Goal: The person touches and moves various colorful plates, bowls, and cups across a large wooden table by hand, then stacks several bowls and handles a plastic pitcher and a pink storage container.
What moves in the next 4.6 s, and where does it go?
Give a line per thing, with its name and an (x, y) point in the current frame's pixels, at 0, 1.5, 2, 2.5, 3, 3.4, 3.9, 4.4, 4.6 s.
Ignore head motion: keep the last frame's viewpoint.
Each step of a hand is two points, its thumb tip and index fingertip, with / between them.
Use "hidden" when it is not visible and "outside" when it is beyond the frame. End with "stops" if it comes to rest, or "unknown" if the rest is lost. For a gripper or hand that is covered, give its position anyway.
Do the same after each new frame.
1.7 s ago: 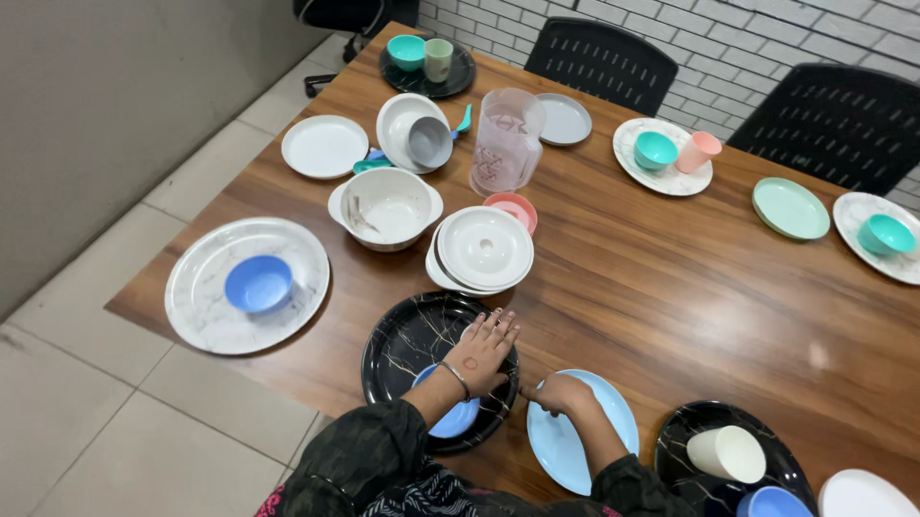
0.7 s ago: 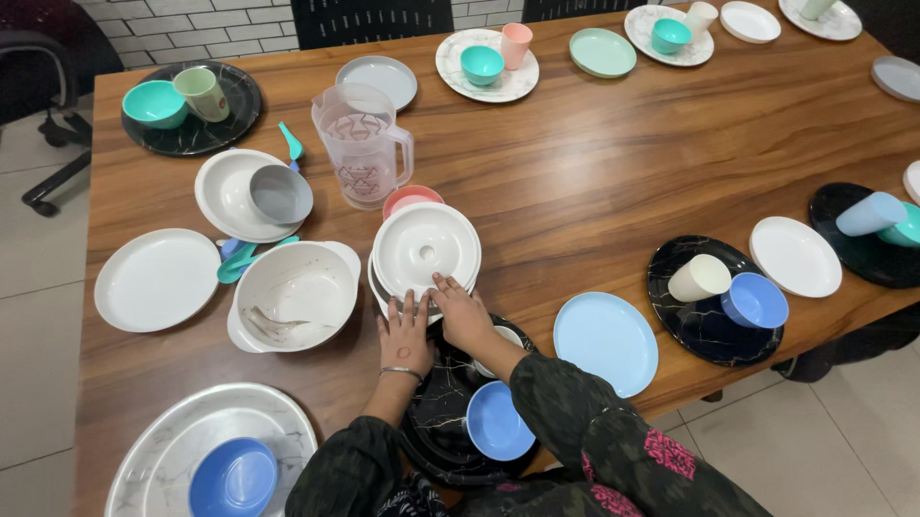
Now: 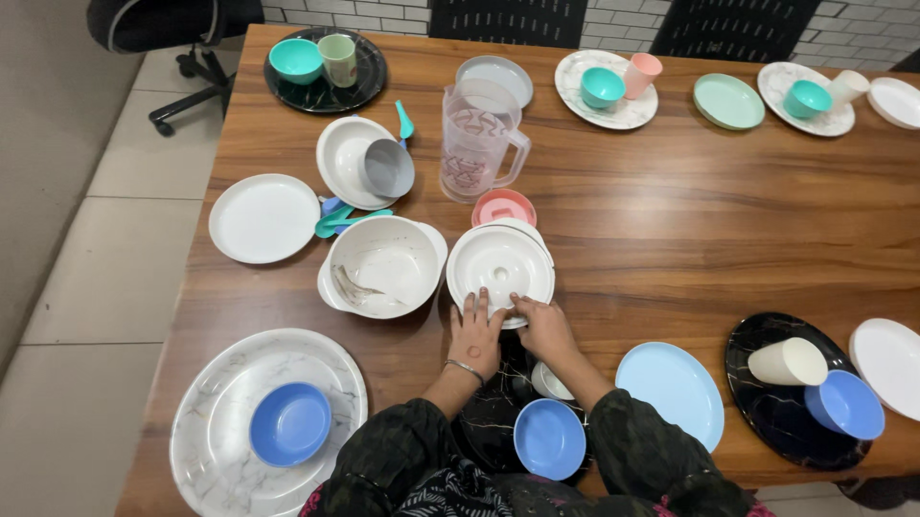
clear plastic pitcher: (476, 141) (476, 141) (476, 141) (476, 141) (476, 141) (480, 144) (606, 222) (700, 295) (726, 294)
stacked white casserole lids: (500, 273) (495, 275) (501, 278) (500, 285) (500, 284) (500, 276) (471, 257) stops
left hand: (494, 340)/(501, 309) (492, 334)/(495, 310) (419, 229)/(413, 211) (468, 297)/(472, 269) (469, 295)/(471, 267) (469, 288)/(471, 261) (582, 294)/(560, 226) (680, 344)/(664, 328) (700, 339)/(685, 325)
right hand: (525, 326)/(509, 313) (478, 223)/(491, 170) (512, 292)/(549, 250) (538, 276)/(540, 249) (512, 169)/(544, 135) (533, 173)/(539, 164) (652, 277)/(665, 266) (733, 358)/(745, 338) (763, 362)/(788, 327)

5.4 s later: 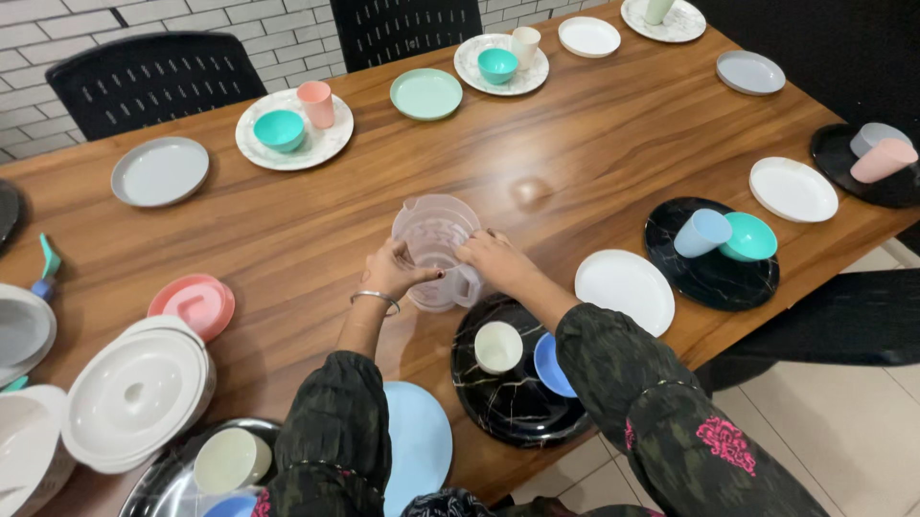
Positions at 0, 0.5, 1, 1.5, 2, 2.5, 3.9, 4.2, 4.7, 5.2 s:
clear plastic pitcher: (436, 248) (505, 191) (532, 164) (523, 162) (521, 158) (510, 162) (497, 171) (511, 166) (515, 159) (515, 159)
pink pitcher lid: (191, 307) (191, 307) (191, 307) (191, 307) (191, 307) (191, 307) (191, 307) (191, 307) (191, 307) (226, 306)
left hand: (441, 276)/(412, 262) (511, 208)/(491, 198) (530, 191)/(527, 181) (518, 178)/(511, 175) (521, 176)/(511, 171) (511, 180)/(501, 173) (472, 222)/(474, 177) (374, 289)/(359, 262) (266, 320)/(229, 302) (253, 336)/(227, 318)
right hand: (472, 262)/(462, 257) (531, 212)/(528, 206) (558, 179)/(550, 179) (552, 171)/(545, 171) (548, 166)/(541, 167) (538, 170)/(530, 169) (532, 178)/(513, 169) (518, 199)/(521, 177) (450, 265)/(446, 244) (497, 273)/(496, 255)

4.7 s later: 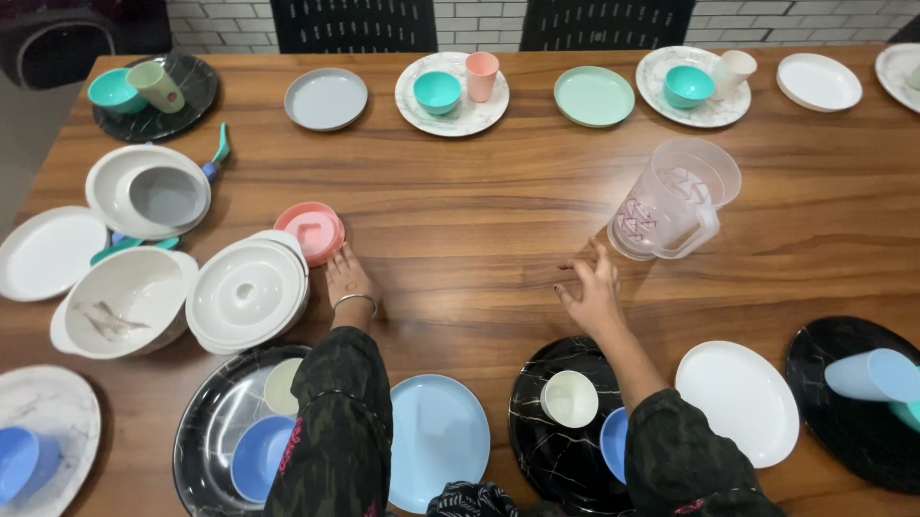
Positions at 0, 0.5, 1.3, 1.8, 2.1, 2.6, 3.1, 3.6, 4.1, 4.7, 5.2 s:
clear plastic pitcher: (673, 201) (673, 201) (673, 201) (673, 201) (671, 187) (643, 205) (638, 225) (654, 228) (658, 233) (662, 236) (668, 237)
pink pitcher lid: (309, 233) (340, 251) (654, 252) (838, 263) (841, 263) (814, 239) (694, 179) (686, 186) (689, 192) (685, 197) (700, 195)
left hand: (368, 274)/(344, 246) (353, 283)/(338, 260) (642, 288)/(634, 270) (823, 324)/(814, 289) (696, 227)/(644, 212) (650, 231)/(634, 253) (651, 248)/(627, 263) (669, 244)/(616, 214) (666, 250)/(617, 208) stops
right hand: (558, 289)/(562, 265) (607, 316)/(614, 297) (685, 285)/(675, 269) (817, 261)/(778, 254) (842, 259)/(818, 241) (807, 235)/(791, 220) (672, 197)/(671, 163) (659, 207)/(663, 175) (655, 200)/(671, 189) (659, 191)/(681, 201) (675, 214)/(677, 199)

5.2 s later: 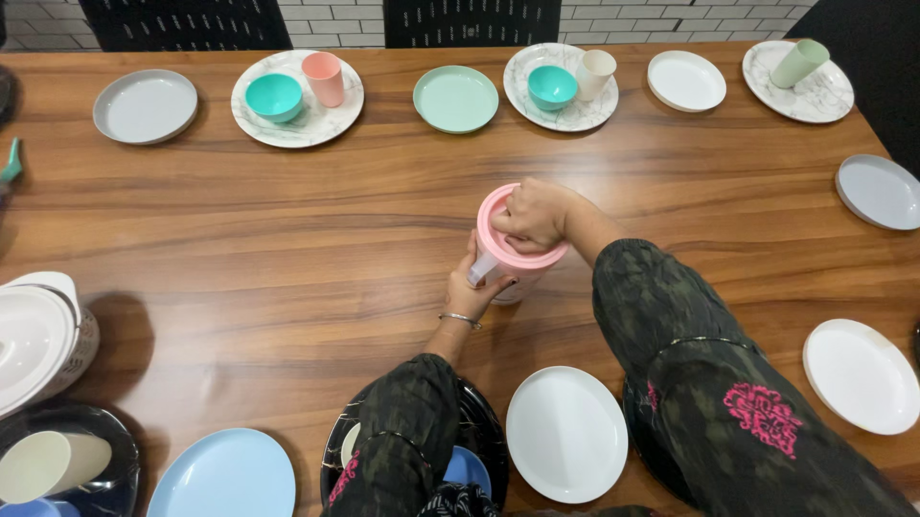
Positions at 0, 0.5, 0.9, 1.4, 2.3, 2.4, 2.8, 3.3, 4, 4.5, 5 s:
clear plastic pitcher: (512, 261) (510, 257) (508, 260) (512, 268) (512, 299) (509, 305) (516, 316) (519, 316) (520, 309) (521, 261) (529, 235)
pink pitcher lid: (522, 225) (520, 219) (520, 221) (521, 229) (516, 264) (512, 269) (526, 277) (528, 280) (528, 270) (525, 221) (532, 194)
left hand: (514, 280)/(471, 228) (510, 276)/(466, 228) (510, 274)/(466, 227) (507, 279)/(477, 233) (546, 333)/(457, 268) (538, 321)/(449, 262) (529, 335)/(492, 255) (527, 339)/(485, 261) (532, 329)/(490, 256) (523, 285)/(473, 221) (501, 251)/(511, 195)
right hand: (510, 241)/(513, 225) (499, 212)/(511, 215) (508, 209)/(513, 216) (506, 213)/(533, 227) (517, 289)/(510, 244) (510, 292)/(516, 253) (502, 289)/(530, 267) (507, 294)/(542, 269) (508, 278)/(527, 258) (501, 225)/(523, 206) (509, 187)/(539, 179)

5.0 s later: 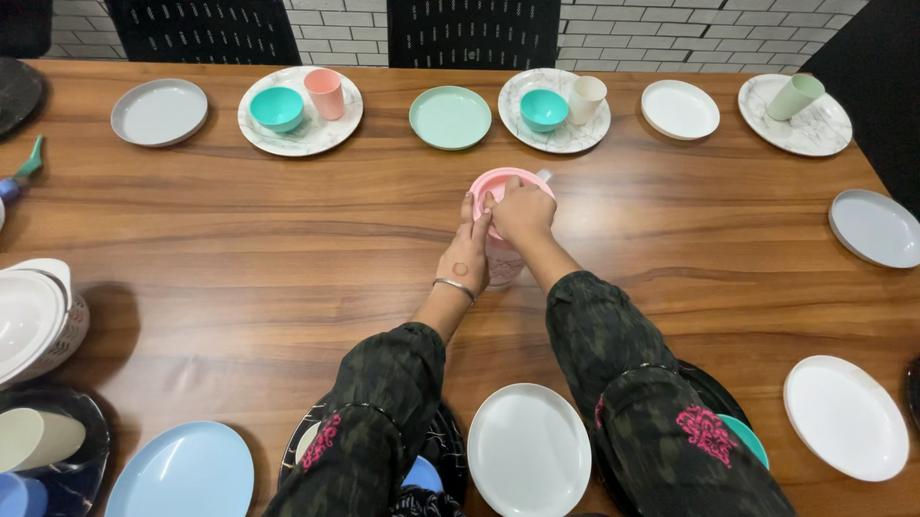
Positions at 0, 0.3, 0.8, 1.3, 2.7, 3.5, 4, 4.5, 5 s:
clear plastic pitcher: (506, 246) (511, 230) (515, 215) (548, 228) (517, 242) (517, 223) stops
pink pitcher lid: (510, 204) (517, 186) (526, 170) (568, 183) (526, 199) (527, 189) stops
stacked white casserole lids: (16, 323) (16, 323) (16, 323) (16, 323) (16, 323) (16, 323) (16, 323) (16, 323) (34, 312)
cream plastic cup: (308, 442) (308, 442) (308, 442) (308, 442) (308, 442) (308, 442) (283, 504) outside outside
left hand: (477, 261)/(487, 205) (505, 249)/(494, 193) (499, 227)/(497, 177) (527, 222)/(532, 179) (505, 248)/(496, 198) (404, 380)/(381, 340) (334, 418)/(318, 374) (208, 419)/(197, 382) (83, 350)/(76, 333)
right hand: (487, 196)/(519, 189) (489, 180)/(523, 175) (507, 195)/(533, 157) (553, 232)/(568, 177) (530, 251)/(547, 191) (466, 344)/(479, 290) (341, 400)/(344, 346) (245, 438)/(245, 390) (261, 432)/(274, 397)

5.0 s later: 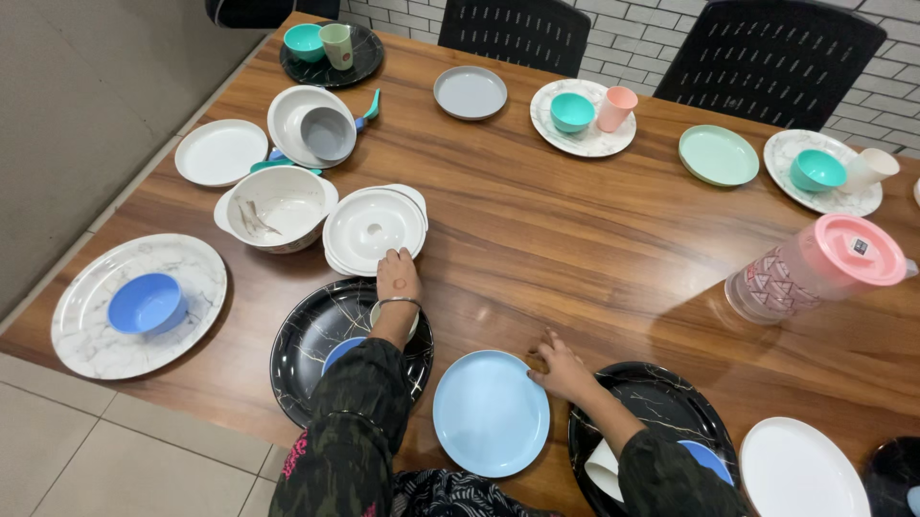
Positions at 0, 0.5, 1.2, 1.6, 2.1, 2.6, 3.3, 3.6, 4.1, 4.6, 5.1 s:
stacked white casserole lids: (374, 230) (495, 271) (518, 310) (501, 295) (501, 295) (501, 295) (501, 295) (501, 295) (501, 295) hidden hidden
empty white casserole bowl: (378, 230) (378, 230) (378, 230) (376, 237) (606, 277) (778, 357) (845, 373) (859, 369) outside outside outside
light blue plastic cup: (914, 501) (914, 501) (914, 501) (914, 501) (914, 501) (914, 501) (914, 501) (914, 501) outside outside outside
left hand: (407, 268)/(404, 254) (502, 314)/(504, 309) (469, 289)/(453, 249) (402, 259)/(400, 265) (573, 326)/(573, 330) (716, 400)/(716, 402) (774, 409)/(771, 411) (795, 404)/(791, 406) (871, 404)/(860, 392) outside outside
right hand: (528, 375)/(533, 351) (550, 308)/(528, 316) (538, 341)/(538, 338) (563, 346)/(557, 352) (635, 357)/(642, 315) (785, 424)/(772, 417) (835, 436)/(833, 432) (854, 426)/(851, 424) outside outside outside

